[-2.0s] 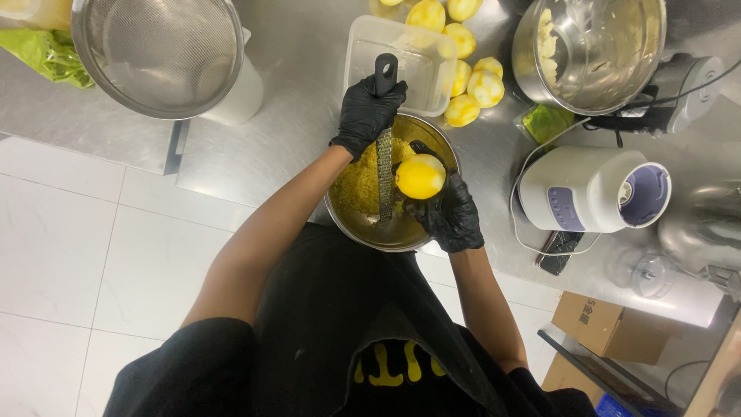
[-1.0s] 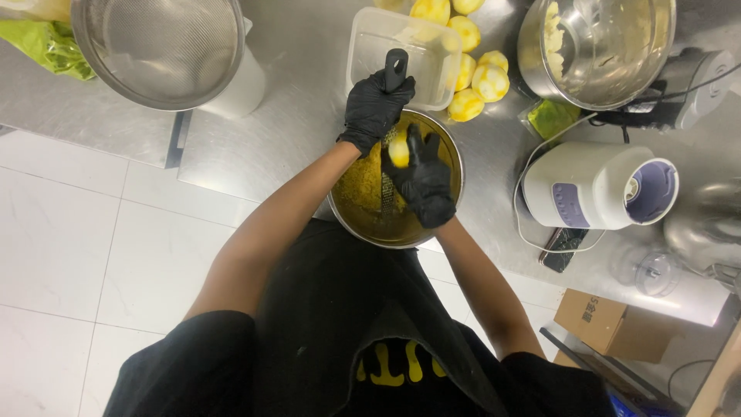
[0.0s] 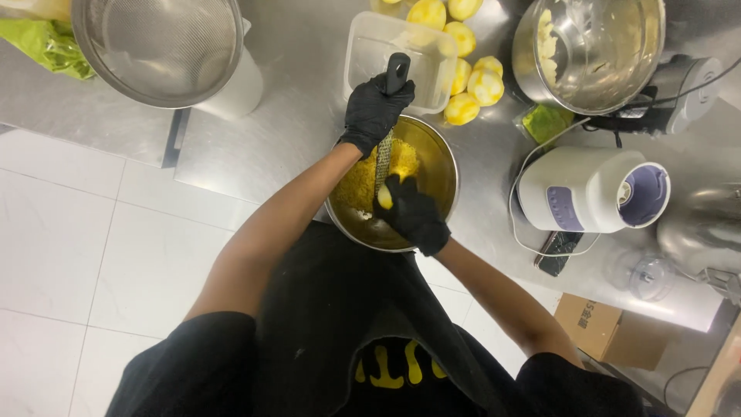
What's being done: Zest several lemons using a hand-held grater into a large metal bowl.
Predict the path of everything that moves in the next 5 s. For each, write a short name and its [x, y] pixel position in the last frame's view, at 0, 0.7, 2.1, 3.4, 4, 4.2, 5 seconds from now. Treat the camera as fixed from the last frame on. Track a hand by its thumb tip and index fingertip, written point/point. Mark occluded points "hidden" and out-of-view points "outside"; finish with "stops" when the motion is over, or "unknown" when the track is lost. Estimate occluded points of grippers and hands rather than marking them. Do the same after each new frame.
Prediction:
partly zested yellow lemon: [388, 197] [381, 201] [412, 179] [405, 154] [393, 183] [392, 176] [385, 204]
right hand: [377, 200]/[389, 169] [372, 207]/[384, 172] [400, 195]/[412, 147] [379, 161]/[416, 128] [374, 188]/[402, 150] [374, 182]/[403, 142] [374, 208]/[390, 178]

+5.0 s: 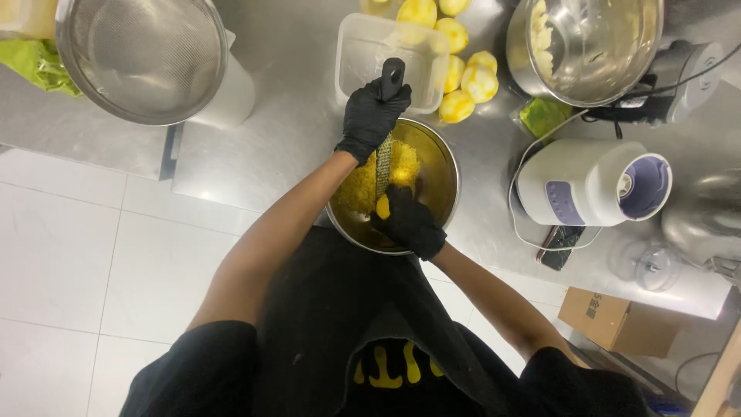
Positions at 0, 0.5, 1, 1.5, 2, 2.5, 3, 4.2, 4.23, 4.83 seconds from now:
partly zested yellow lemon: [386, 206] [410, 156] [395, 168] [421, 184] [404, 176] [392, 184] [401, 137] [387, 202] [387, 197] [385, 185]
right hand: [375, 211]/[389, 179] [392, 172]/[412, 137] [376, 187]/[404, 155] [430, 191]/[414, 151] [385, 188]/[406, 148] [374, 190]/[404, 162] [381, 166]/[411, 134] [371, 209]/[395, 177] [371, 201]/[396, 168] [371, 198]/[394, 160]

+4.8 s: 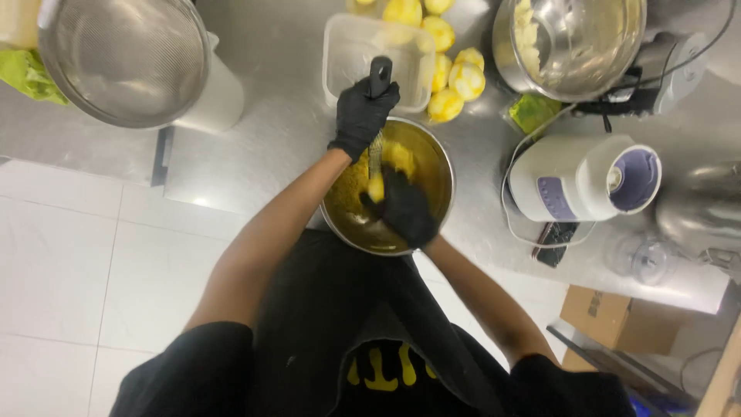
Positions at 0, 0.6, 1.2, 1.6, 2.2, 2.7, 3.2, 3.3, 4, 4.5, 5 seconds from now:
partly zested yellow lemon: [379, 188] [415, 188] [388, 152] [389, 152] [388, 198] [390, 162] [384, 186] [379, 201] [384, 198] [391, 143] [380, 201]
right hand: [366, 200]/[387, 163] [421, 190]/[412, 158] [375, 158]/[394, 133] [375, 156]/[399, 129] [376, 203]/[398, 176] [369, 174]/[392, 153] [368, 191]/[395, 160] [365, 208]/[388, 181] [364, 206]/[396, 177] [368, 185]/[393, 162] [368, 197]/[391, 167]

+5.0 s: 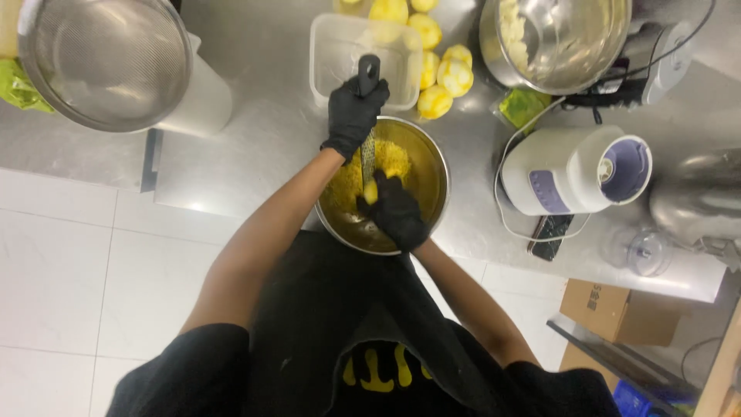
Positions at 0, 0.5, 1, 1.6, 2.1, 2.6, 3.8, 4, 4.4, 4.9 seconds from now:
partly zested yellow lemon: [373, 192] [413, 182] [427, 184] [379, 136] [378, 177] [380, 176] [380, 157] [381, 166] [386, 148] [410, 190]
right hand: [360, 188]/[383, 157] [440, 185]/[407, 149] [455, 177]/[409, 150] [364, 147]/[387, 117] [361, 176]/[384, 150] [363, 180]/[387, 154] [362, 203]/[385, 177] [363, 194]/[381, 173] [362, 216]/[390, 189] [427, 179]/[399, 163]

